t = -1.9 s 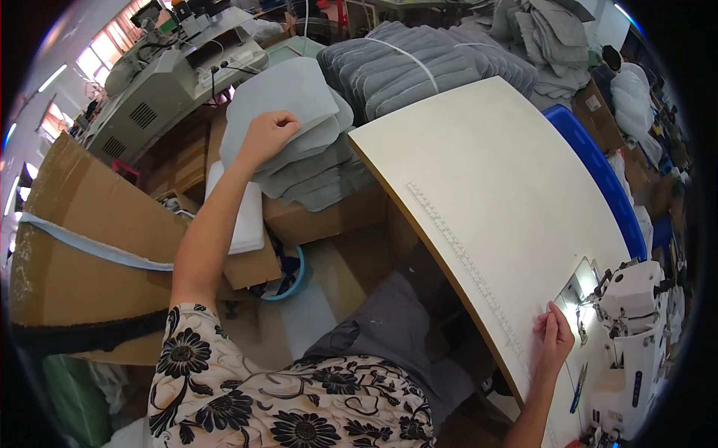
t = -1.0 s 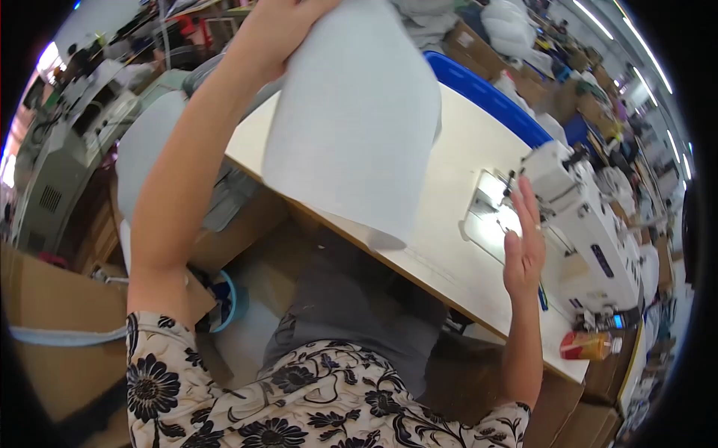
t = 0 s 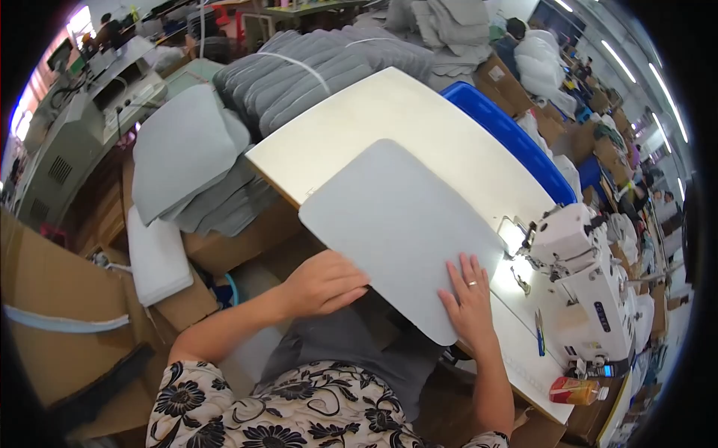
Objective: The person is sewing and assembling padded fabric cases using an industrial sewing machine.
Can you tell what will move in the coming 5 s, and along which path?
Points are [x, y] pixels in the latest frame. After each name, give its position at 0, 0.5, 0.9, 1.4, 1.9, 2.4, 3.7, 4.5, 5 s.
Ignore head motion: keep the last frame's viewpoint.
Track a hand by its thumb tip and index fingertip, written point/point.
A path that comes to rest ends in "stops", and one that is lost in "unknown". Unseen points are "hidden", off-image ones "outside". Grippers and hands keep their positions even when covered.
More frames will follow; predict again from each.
white foam padding sheet: [158, 255] [150, 245] [155, 240] [87, 209] [451, 201] [423, 226] [454, 244] [431, 235] [450, 246]
left hand: [358, 294]/[364, 279] [178, 251]/[173, 253] [177, 240]/[171, 241] [67, 214]/[63, 208] [334, 192]/[368, 192] [392, 301]/[421, 274] [388, 300]/[415, 282] [395, 303]/[422, 282] [401, 399]/[426, 384]
right hand: [440, 293]/[450, 263] [468, 278]/[468, 252] [477, 281]/[476, 254] [446, 285]/[454, 257] [460, 323]/[468, 301] [454, 329]/[462, 308] [449, 336]/[465, 316] [453, 338]/[468, 317] [416, 442]/[412, 436]

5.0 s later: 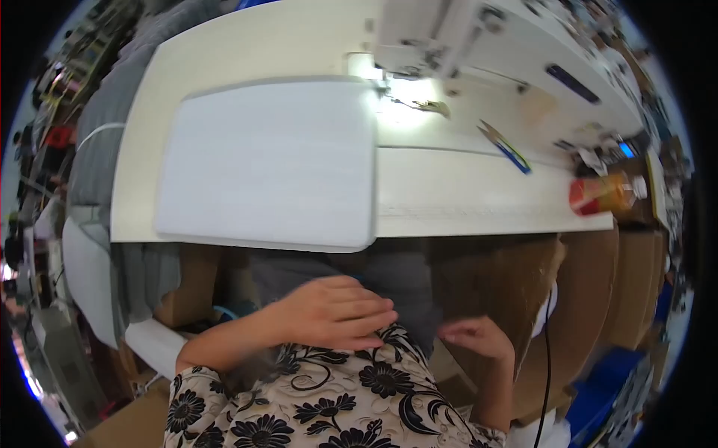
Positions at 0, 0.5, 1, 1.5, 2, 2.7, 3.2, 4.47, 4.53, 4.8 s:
gray fabric panel with seam: hidden [524, 296] [519, 292] [640, 287] [533, 187] [224, 189] [252, 174] [263, 191] stops
left hand: [371, 334]/[380, 306] [369, 284]/[376, 279] [352, 280]/[358, 274] [577, 314]/[607, 277] unknown
right hand: [450, 339]/[443, 335] [546, 291]/[539, 298] [510, 280]/[505, 287] [600, 302]/[599, 294] [426, 365]/[419, 360] [366, 185]/[361, 159] [368, 192]/[362, 161] [376, 206]/[370, 186] [380, 166]/[381, 154] [361, 125]/[369, 124]

